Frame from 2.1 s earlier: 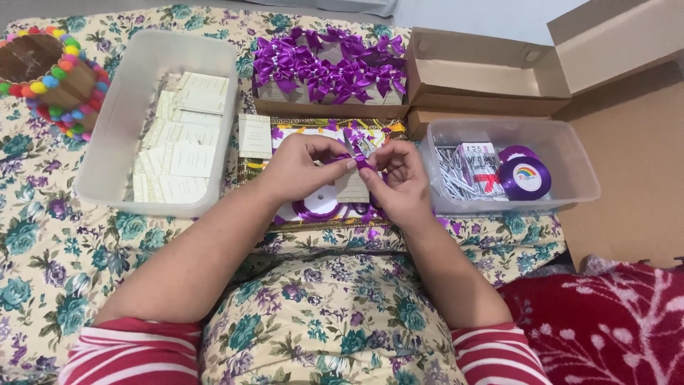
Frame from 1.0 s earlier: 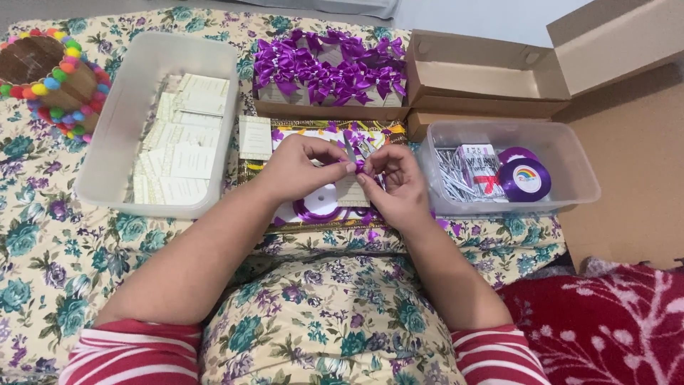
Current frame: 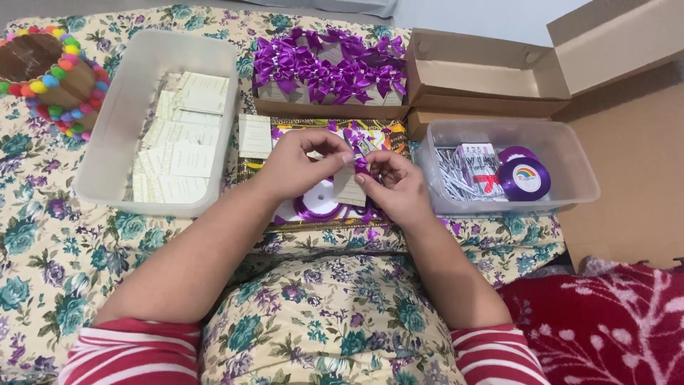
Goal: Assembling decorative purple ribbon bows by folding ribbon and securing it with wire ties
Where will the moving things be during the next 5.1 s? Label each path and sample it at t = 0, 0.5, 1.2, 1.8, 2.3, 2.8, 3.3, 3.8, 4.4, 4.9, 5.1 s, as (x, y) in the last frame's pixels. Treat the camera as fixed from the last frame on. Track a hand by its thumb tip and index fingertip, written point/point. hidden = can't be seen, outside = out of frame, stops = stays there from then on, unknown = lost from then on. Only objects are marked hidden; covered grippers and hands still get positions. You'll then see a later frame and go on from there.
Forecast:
left hand: (348, 159)/(349, 152) (348, 169)/(351, 159) (347, 176)/(347, 158) (345, 178)/(348, 168) (352, 180)/(352, 157) (352, 169)/(355, 162) (344, 174)/(346, 168) (345, 184)/(348, 176) (345, 182)/(352, 156) stops
right hand: (354, 182)/(363, 162) (362, 172)/(362, 162) (370, 163)/(372, 155) (359, 171)/(376, 152) (362, 174)/(367, 161) (361, 169)/(364, 158) (356, 171)/(355, 161) (363, 170)/(358, 168) (364, 168)/(361, 170) stops

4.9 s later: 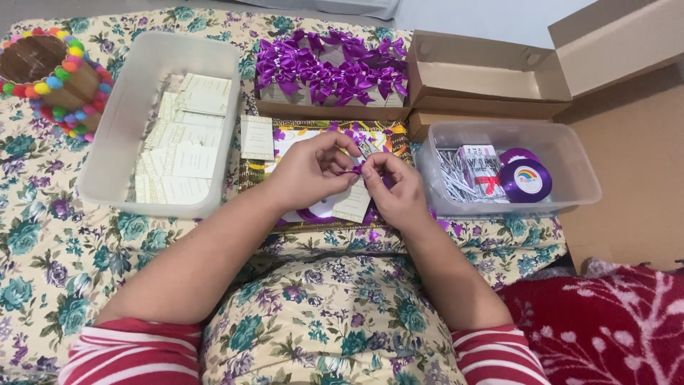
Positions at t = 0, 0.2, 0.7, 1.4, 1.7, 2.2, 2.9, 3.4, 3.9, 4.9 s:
purple ribbon bow with paper tag: (355, 188) (355, 188) (357, 189) (355, 181) (355, 182) (347, 186) (354, 178) (402, 153) (404, 72) (390, 76)
left hand: (351, 182)/(356, 156) (351, 182)/(356, 155) (351, 184)/(355, 147) (343, 166)/(350, 134) (347, 172)/(351, 165) (346, 170)/(351, 165) (342, 176)/(346, 164) (337, 131)/(340, 123) (334, 137)/(339, 127) (305, 114)/(325, 110)
right hand: (366, 169)/(364, 175) (367, 169)/(363, 174) (367, 172)/(365, 174) (365, 177)/(367, 168) (359, 179)/(365, 163) (358, 174)/(363, 168) (365, 169)/(371, 151) (417, 151)/(403, 144) (419, 73)/(414, 63) (404, 98)/(384, 63)

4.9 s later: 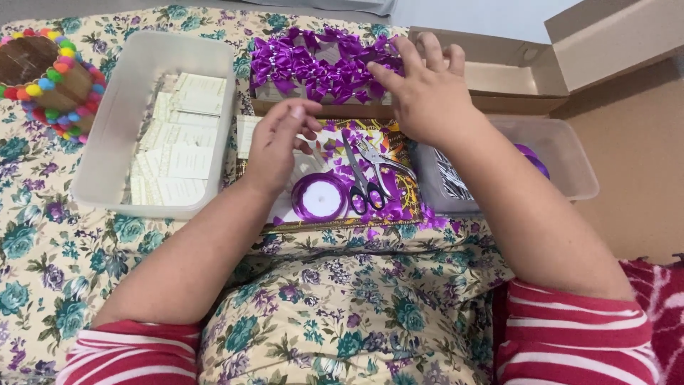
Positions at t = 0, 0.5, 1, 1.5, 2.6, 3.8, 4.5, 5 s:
purple satin ribbon strip: hidden hidden (336, 154) (344, 155) (355, 158) (358, 162) stops
left hand: (298, 112)/(318, 108) (274, 103)/(301, 97) (328, 139)/(339, 133) (336, 144)/(346, 147) (345, 174)/(345, 144) (345, 172)/(350, 130) (340, 182)/(351, 175) (343, 183)/(351, 172)
right hand: (397, 95)/(377, 61) (323, 234)/(313, 173) (355, 173)/(331, 143) (365, 148)/(357, 139) (362, 145)/(371, 130) (367, 144)/(369, 141) (366, 146)/(370, 140) (371, 142)/(372, 140)

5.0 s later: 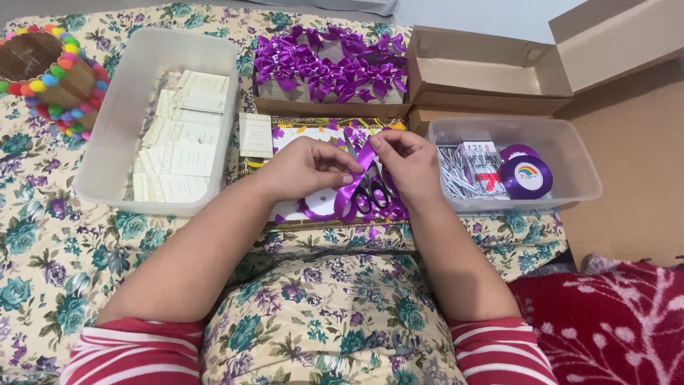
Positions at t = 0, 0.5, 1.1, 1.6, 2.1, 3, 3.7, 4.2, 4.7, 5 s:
purple satin ribbon strip: (364, 158) (363, 158) (363, 162) (363, 162) (364, 161) (364, 161) (352, 129) (348, 123) (352, 125) (368, 154)
black-handled scissors: (364, 181) (364, 181) (364, 181) (364, 181) (364, 181) (364, 181) (364, 186) (379, 159) (398, 212) (385, 213)
left hand: (345, 182)/(354, 171) (342, 185)/(353, 172) (339, 189)/(355, 172) (344, 183)/(355, 175) (344, 186)/(355, 178) (343, 191)/(355, 179) (342, 172)/(350, 148) (342, 170)/(346, 139) (339, 174)/(347, 144) (338, 200)/(356, 174)
right hand: (375, 141)/(375, 139) (377, 138)/(371, 139) (364, 150)/(370, 130) (367, 147)/(369, 145) (371, 140)/(369, 145) (375, 139)/(372, 150) (375, 203)/(373, 179) (380, 192)/(383, 159) (400, 231)/(385, 218) (396, 233)/(380, 221)

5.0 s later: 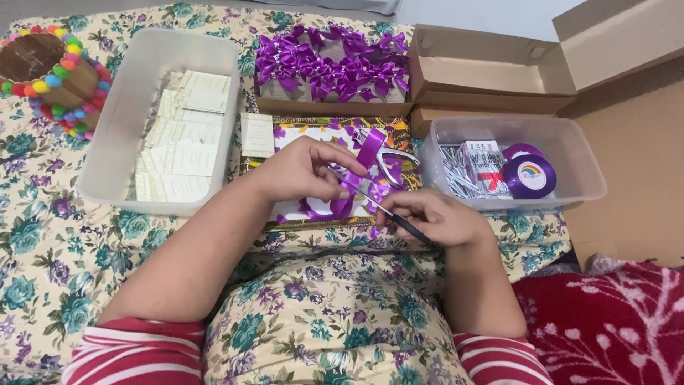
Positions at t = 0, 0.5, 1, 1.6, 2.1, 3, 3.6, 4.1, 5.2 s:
purple satin ribbon strip: (368, 153) (368, 154) (369, 157) (368, 157) (368, 158) (351, 120) (343, 154) (346, 163) (345, 154)
black-handled scissors: (385, 211) (382, 214) (382, 213) (379, 213) (378, 212) (366, 179) (371, 197) stops
left hand: (338, 199)/(356, 173) (339, 199)/(356, 173) (341, 200)/(358, 175) (344, 202)/(360, 173) (343, 205)/(360, 176) (326, 135)/(356, 132) (340, 145)/(341, 127) (344, 153)/(343, 125) (343, 152)/(341, 143)
right hand: (396, 231)/(380, 219) (393, 233)/(375, 222) (392, 235)/(378, 222) (387, 232)/(374, 218) (384, 232)/(371, 215) (379, 198)/(378, 195) (345, 177)/(359, 136) (355, 169)/(362, 141) (352, 167)/(357, 143)

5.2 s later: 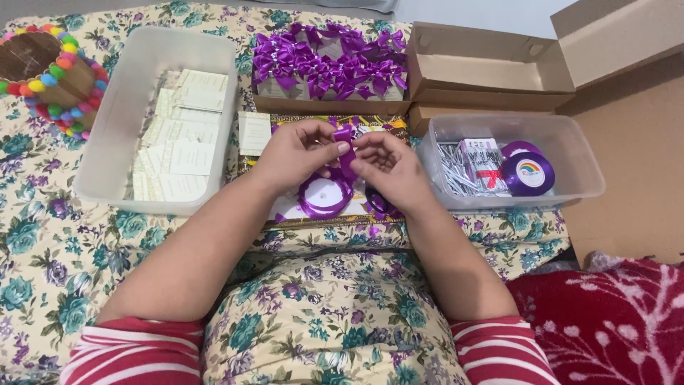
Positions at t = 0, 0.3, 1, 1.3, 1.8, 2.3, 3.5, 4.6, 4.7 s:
left hand: (343, 151)/(341, 142) (339, 149)/(333, 132) (342, 163)/(344, 114) (342, 157)/(346, 118) (340, 164)/(346, 138) (335, 159)/(343, 154) (340, 167)/(342, 158) stops
right hand: (352, 166)/(357, 142) (353, 170)/(361, 143) (355, 171)/(362, 137) (361, 164)/(367, 136) (360, 166)/(367, 136) (359, 166)/(359, 152) (358, 163)/(355, 156) (362, 162)/(358, 157) (371, 169)/(369, 159)

